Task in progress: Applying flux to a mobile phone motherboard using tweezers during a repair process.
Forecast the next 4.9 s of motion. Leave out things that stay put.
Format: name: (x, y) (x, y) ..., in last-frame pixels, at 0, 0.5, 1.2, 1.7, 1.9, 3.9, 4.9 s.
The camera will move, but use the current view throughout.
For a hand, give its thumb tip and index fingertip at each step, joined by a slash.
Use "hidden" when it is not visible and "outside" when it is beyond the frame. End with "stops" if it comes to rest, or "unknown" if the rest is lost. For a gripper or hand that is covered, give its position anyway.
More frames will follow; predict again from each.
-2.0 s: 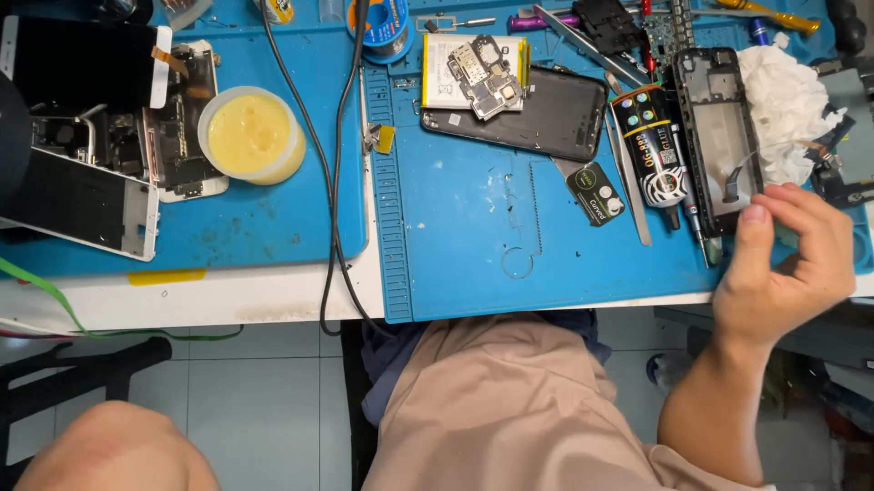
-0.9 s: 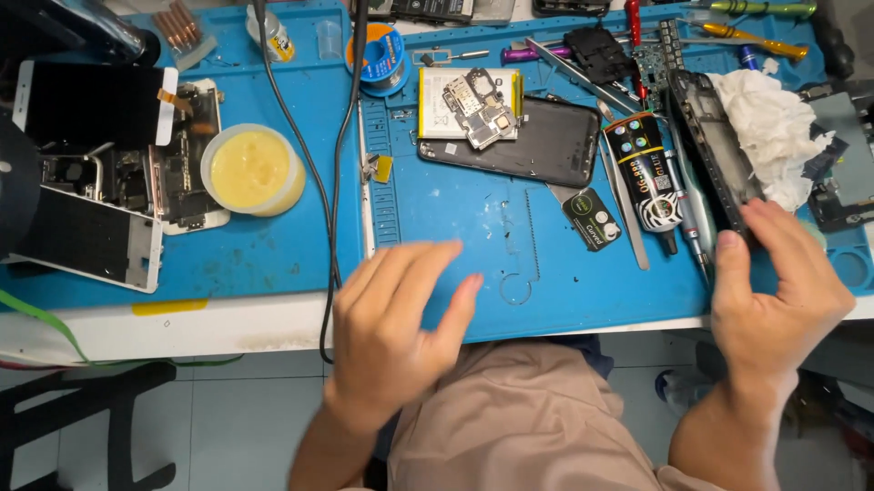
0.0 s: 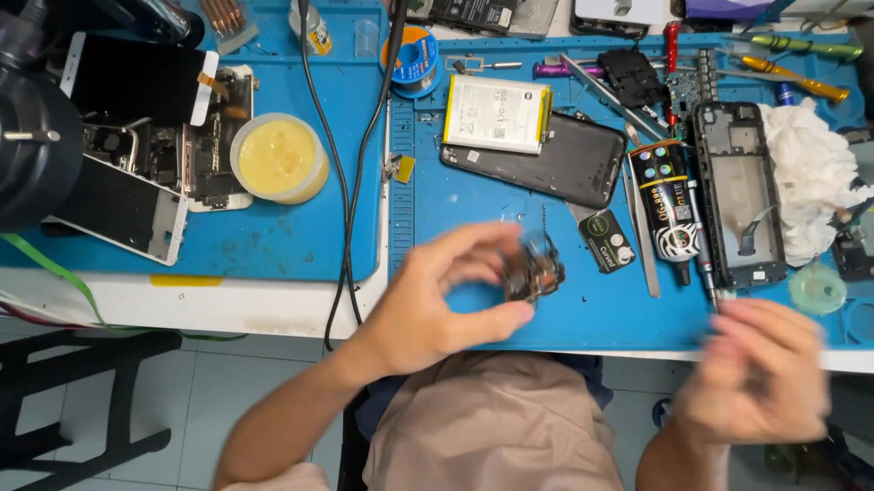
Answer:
phone motherboard: (531, 269) (525, 268) (519, 271) (507, 294) (503, 293) (471, 269) (500, 249)
left hand: (518, 296)/(517, 221) (491, 269)/(503, 282) (484, 282)/(490, 238) (501, 308)/(489, 281) (494, 304)/(481, 283) (472, 290)/(446, 303) (491, 265)/(479, 225)
right hand: (715, 321)/(716, 311) (548, 283)/(553, 252) (562, 275)/(561, 258) (551, 292)/(552, 282) (552, 295)/(555, 285) unknown

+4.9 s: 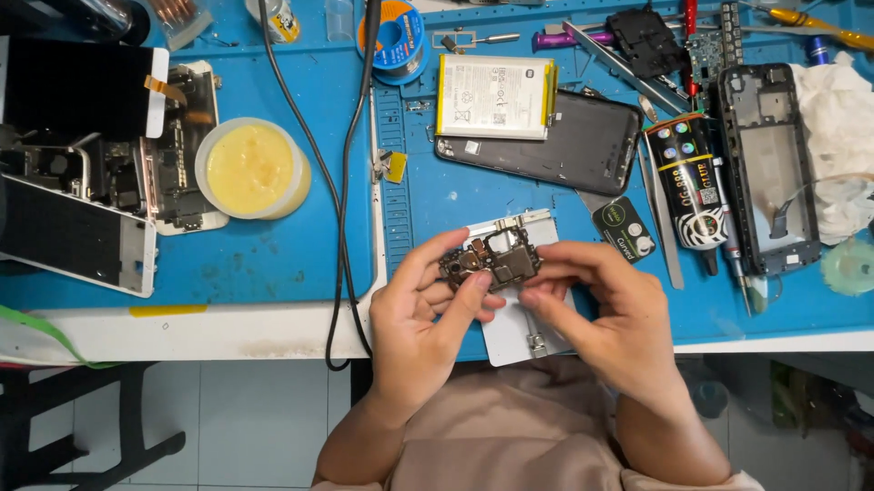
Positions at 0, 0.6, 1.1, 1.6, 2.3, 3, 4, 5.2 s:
phone motherboard: (492, 259) (566, 274) (525, 276) (509, 262) (506, 257) (536, 287) (506, 265) (496, 255)
left hand: (483, 280)/(467, 234) (521, 296)/(536, 283) (503, 299)/(490, 236) (516, 302)/(467, 266) (515, 286)/(496, 214) (531, 325)/(508, 248) (493, 306)/(491, 263) (472, 288)/(470, 245)
right hand: (527, 295)/(540, 253) (546, 328)/(557, 233) (551, 303)/(547, 245) (538, 295)/(543, 251) (537, 282)/(533, 244) (576, 314)/(575, 318) (512, 288)/(534, 278) (502, 300)/(487, 281)

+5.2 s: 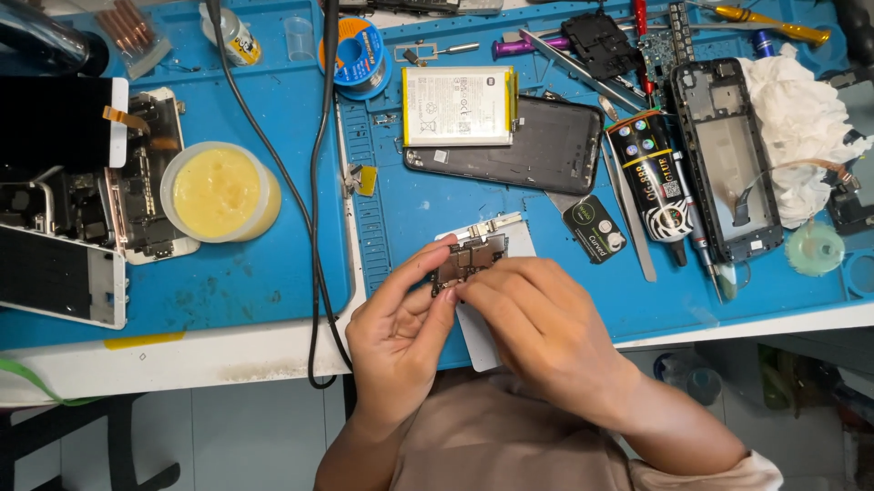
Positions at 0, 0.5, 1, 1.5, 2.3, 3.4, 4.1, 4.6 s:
phone motherboard: (470, 262) (466, 268) (464, 266) (469, 267) (472, 270) (471, 275) (477, 270) (484, 273)
small camera module with copper flex: hidden (574, 228) (563, 180) (576, 178) stops
tiny dark camera module: hidden hidden hidden hidden hidden (574, 172) (592, 169) (592, 169)
left hand: (450, 296)/(445, 254) (446, 293)/(427, 246) (449, 293)/(428, 245) (457, 296)/(435, 265) (460, 299)/(443, 274) (459, 304)/(433, 275) (464, 297)/(443, 267) (471, 300)/(454, 272)
right hand: (477, 306)/(463, 289) (565, 246)/(562, 247) (565, 198)/(561, 198) (513, 259)/(516, 255) (513, 264)/(503, 249) (595, 185)/(574, 174) (558, 250)/(558, 232) (555, 261)/(550, 244)

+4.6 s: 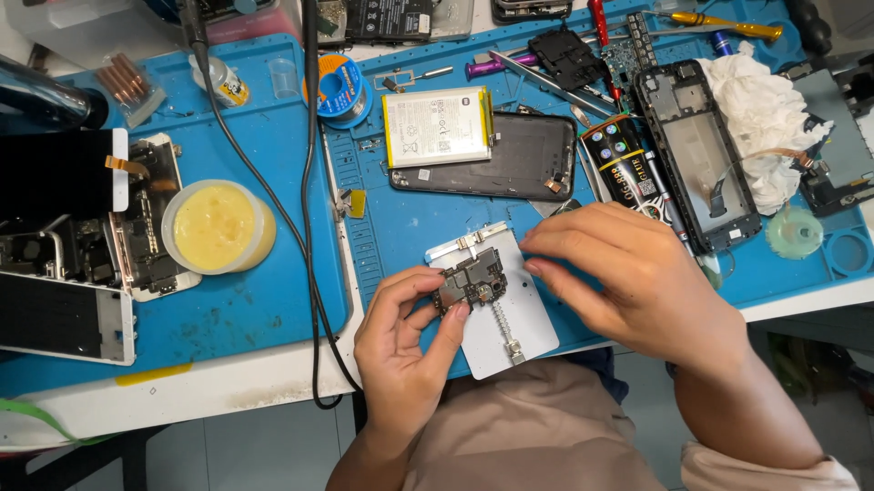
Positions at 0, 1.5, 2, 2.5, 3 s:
small square copper-colored piece: hidden hidden hidden (517, 278) (545, 156)
left hand: (459, 310)/(440, 283) (478, 325)/(462, 284) (482, 323)/(467, 286) (474, 313)/(456, 276) (470, 303)/(445, 269)
right hand: (533, 264)/(526, 249) (514, 299)/(512, 280) (518, 286)/(526, 298) (522, 282)/(524, 274) (571, 176)/(552, 157)

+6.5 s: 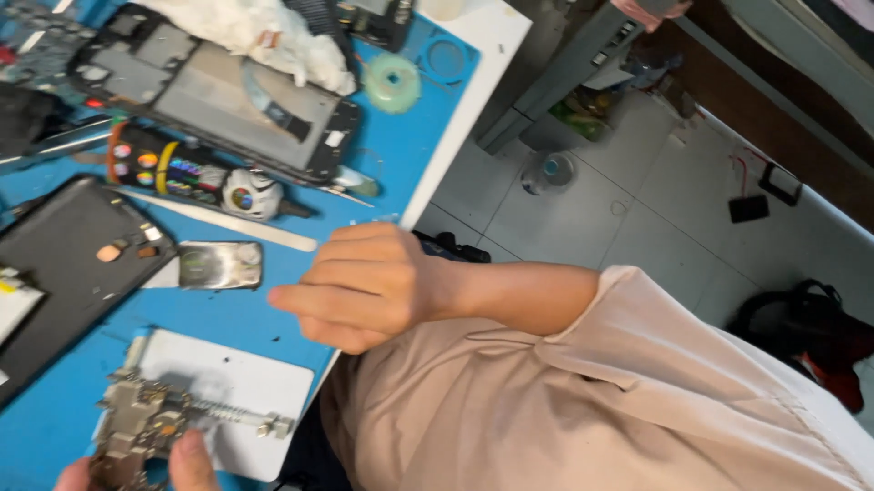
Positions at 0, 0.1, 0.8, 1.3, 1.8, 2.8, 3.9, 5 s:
phone motherboard: hidden (149, 430) (122, 431) (112, 447) (99, 460) (108, 432) (113, 415) (81, 442)
right hand: (300, 310)/(272, 296) (305, 311)/(277, 297) (310, 285)/(313, 278) (320, 276)/(317, 269) (296, 275)/(299, 263) (279, 259)/(297, 258) (273, 260)/(292, 258) (188, 481)/(161, 428)

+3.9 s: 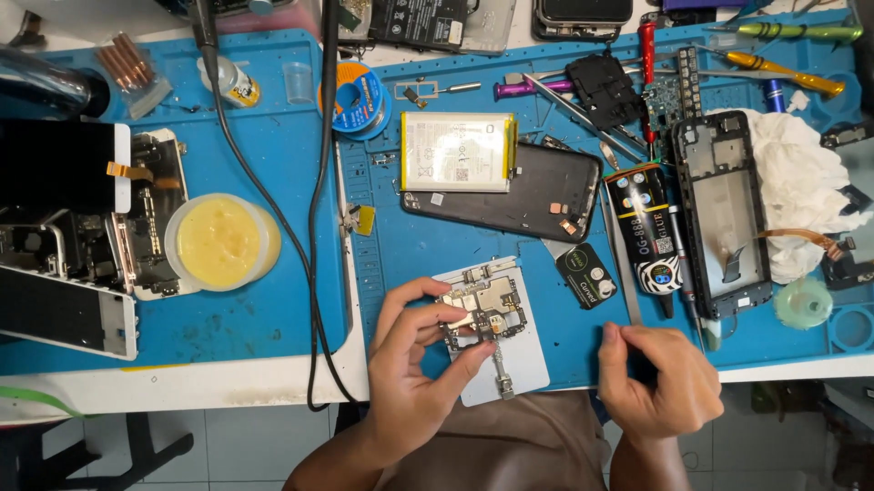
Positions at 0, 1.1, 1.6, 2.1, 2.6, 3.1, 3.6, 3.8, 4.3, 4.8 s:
phone motherboard: (481, 312) (457, 307) (446, 313) (443, 316) (471, 314) (495, 309) (492, 288) (483, 289) (482, 302) (482, 304)
left hand: (485, 346)/(464, 315) (466, 345)/(430, 315) (459, 348)/(398, 321) (454, 347)/(408, 321) (477, 345)/(451, 307) (479, 342)/(489, 311) (481, 303)/(461, 280) (479, 296)/(457, 284) (452, 259)/(469, 259) (436, 270)/(477, 258)
right hand: (614, 321)/(622, 331) (559, 443)/(576, 403) unknown

